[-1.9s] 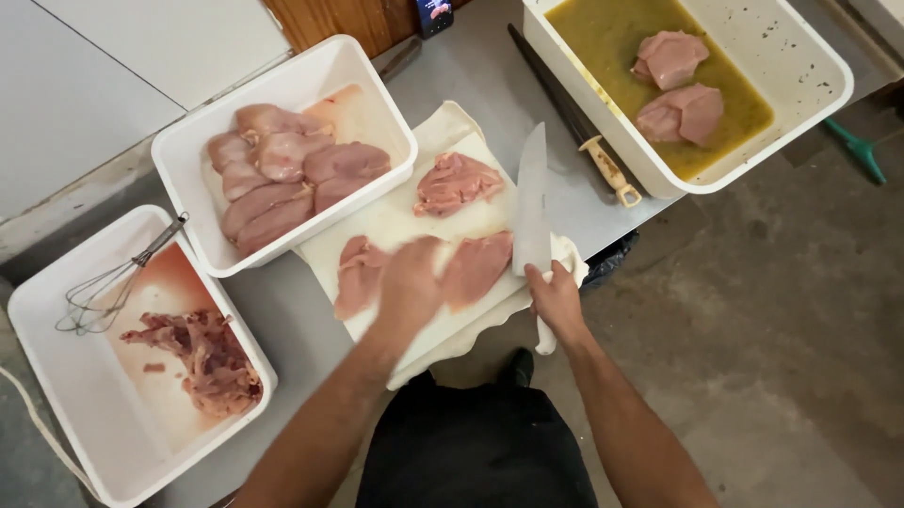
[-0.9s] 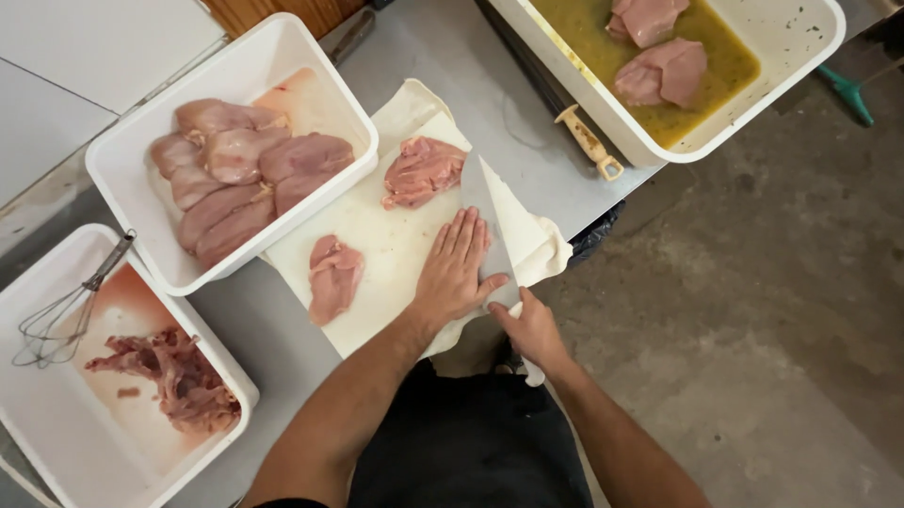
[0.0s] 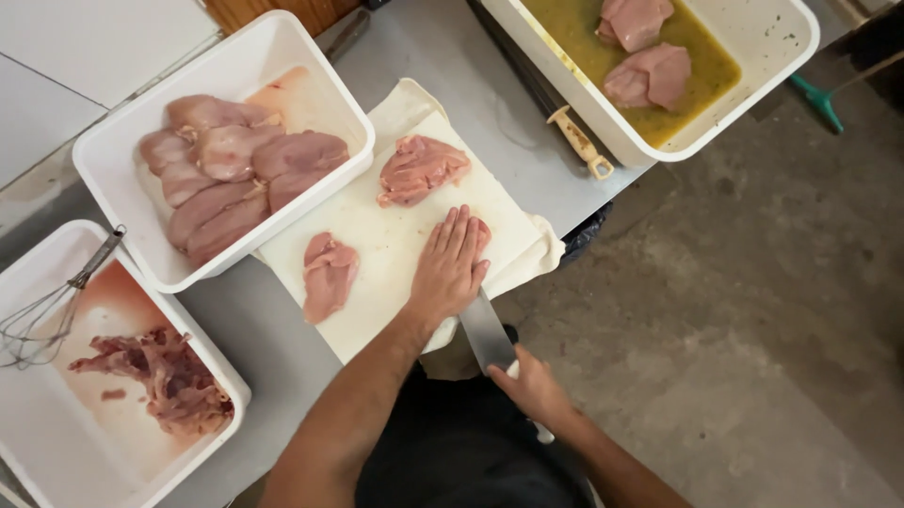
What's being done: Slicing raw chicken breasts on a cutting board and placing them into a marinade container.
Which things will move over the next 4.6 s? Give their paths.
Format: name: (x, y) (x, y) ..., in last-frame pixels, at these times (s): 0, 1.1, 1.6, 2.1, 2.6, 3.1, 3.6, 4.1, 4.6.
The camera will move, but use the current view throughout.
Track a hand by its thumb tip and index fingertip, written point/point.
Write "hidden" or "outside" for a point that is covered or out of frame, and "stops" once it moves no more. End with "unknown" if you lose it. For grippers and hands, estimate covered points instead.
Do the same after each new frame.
large white-handled knife: (484, 332) (481, 326) (465, 299) (512, 381) (507, 343) (559, 335) (592, 351) (576, 288) (516, 232)
smooth raw chicken breast piece: (476, 240) (456, 248) (456, 248) (456, 248) (456, 248) (456, 248) (464, 252) (471, 255) (484, 241)
left hand: (487, 260)/(475, 219) (406, 238)/(414, 236) (407, 240)/(410, 236) (380, 247)/(390, 254) (323, 268)/(331, 266) (416, 291)/(429, 266) (473, 237)/(481, 239) (484, 235)/(484, 240) (502, 264)/(486, 221)
right hand: (491, 368)/(509, 366) (494, 370)/(511, 372) (472, 336)/(495, 335) (538, 426)/(555, 416) (525, 404)/(545, 403) (560, 401)/(566, 405) (585, 412)/(592, 417) (571, 341)/(567, 342) (509, 260)/(513, 271)

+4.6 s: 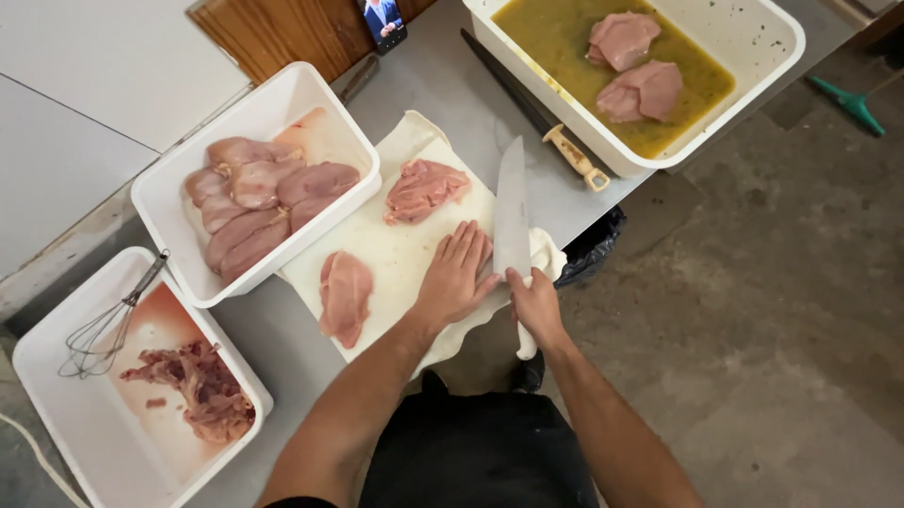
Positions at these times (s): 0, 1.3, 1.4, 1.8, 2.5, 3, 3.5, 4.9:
large white-handled knife: (514, 246) (505, 264) (504, 267) (499, 284) (492, 330) (500, 357) (539, 389) (473, 313)
smooth raw chicken breast piece: (482, 254) hidden hidden hidden (483, 253) (480, 254) (465, 267) (466, 263)
left hand: (499, 275)/(483, 235) (513, 282)/(485, 228) (514, 283)/(485, 228) (514, 286)/(484, 229) (505, 277)/(483, 230) (484, 265)/(481, 230) (433, 249)/(437, 270) (459, 248)/(456, 235)
right hand: (507, 272)/(514, 283) (498, 290)/(521, 290) (494, 296)/(516, 299) (483, 315)/(506, 312) (481, 364)/(506, 354) (508, 407)/(531, 384) (552, 443)/(566, 430) (467, 337)/(483, 347)

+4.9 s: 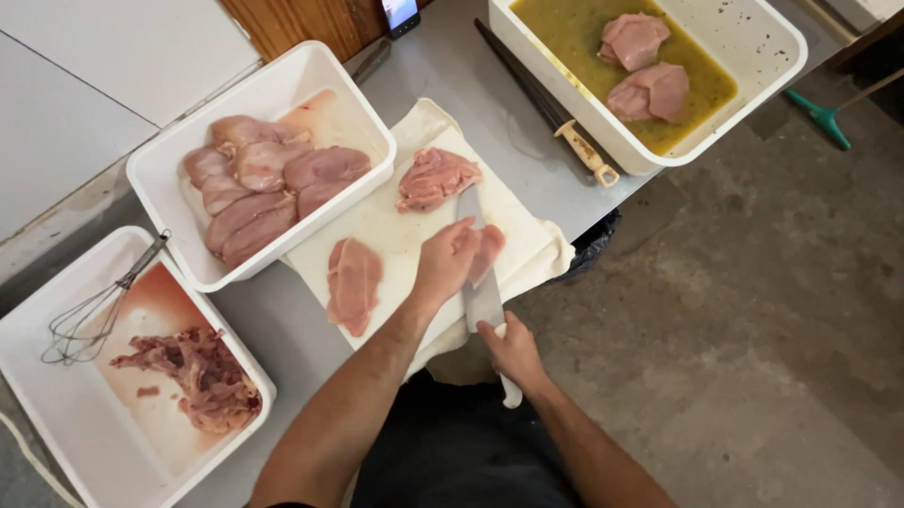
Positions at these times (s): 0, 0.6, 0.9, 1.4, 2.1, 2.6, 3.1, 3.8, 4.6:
large white-handled knife: (484, 302) (490, 323) (496, 340) (520, 353) (481, 343) (528, 344) (605, 318) (591, 287) (625, 204)
stack of thin chicken slices: (353, 284) (353, 284) (353, 284) (353, 284) (353, 284) (357, 273) (360, 281) (364, 278) (451, 247)
left hand: (479, 236)/(474, 223) (500, 253)/(480, 214) (493, 248)/(475, 214) (423, 251)/(428, 261) (400, 262)/(403, 262) (376, 303)/(375, 279) (500, 240)/(507, 225) (362, 299)/(348, 313) (472, 241)/(452, 231)
right hand: (480, 325)/(494, 335) (472, 347)/(498, 352) (504, 375)/(522, 375) (541, 410)/(552, 399) (493, 386)/(512, 384) (544, 400)/(557, 396) (622, 378)/(633, 379) (621, 334)/(624, 327) (648, 262)/(654, 253)

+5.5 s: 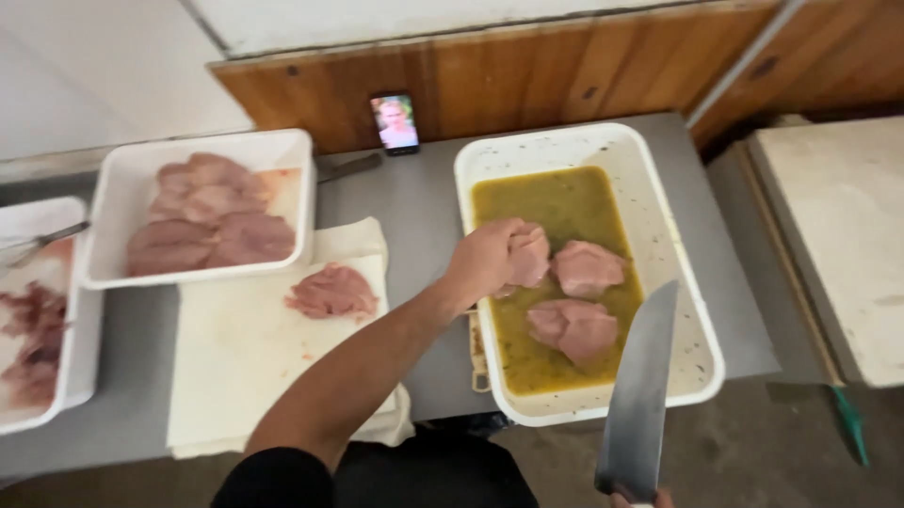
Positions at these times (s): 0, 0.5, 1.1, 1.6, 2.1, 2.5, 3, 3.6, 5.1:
large white-handled knife: hidden hidden (437, 395) (412, 419) (377, 464) (361, 449) (347, 420) (356, 417) (312, 383)
ragged raw chicken piece: (332, 292) (349, 292) (293, 337) (260, 353) (281, 347) (271, 346) (262, 345) stops
left hand: (525, 253)/(524, 226) (352, 294)/(344, 272) (258, 339)/(278, 302) (262, 387)/(278, 381) (294, 394)/(301, 365) (279, 370)/(286, 364) (270, 370)/(272, 357) (269, 373)/(268, 355) (265, 386)/(269, 372)

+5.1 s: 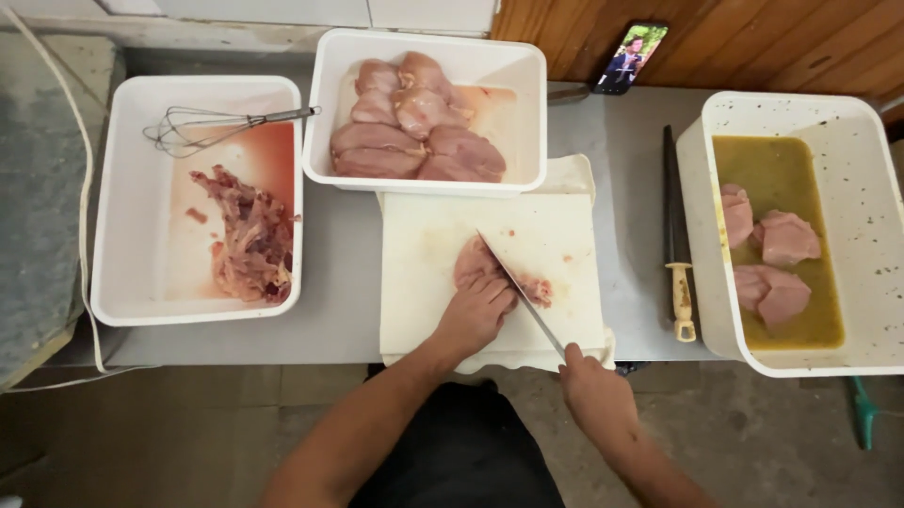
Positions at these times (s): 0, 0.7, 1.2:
large white-handled knife: (534, 313) (524, 294) (549, 343)
ragged raw chicken piece: (479, 268) (481, 266) (439, 253)
left hand: (501, 309)/(512, 296) (510, 293)/(509, 277) (440, 267)/(430, 250)
right hand: (563, 371)/(576, 372) (552, 349)/(559, 339) (584, 412)/(592, 407)

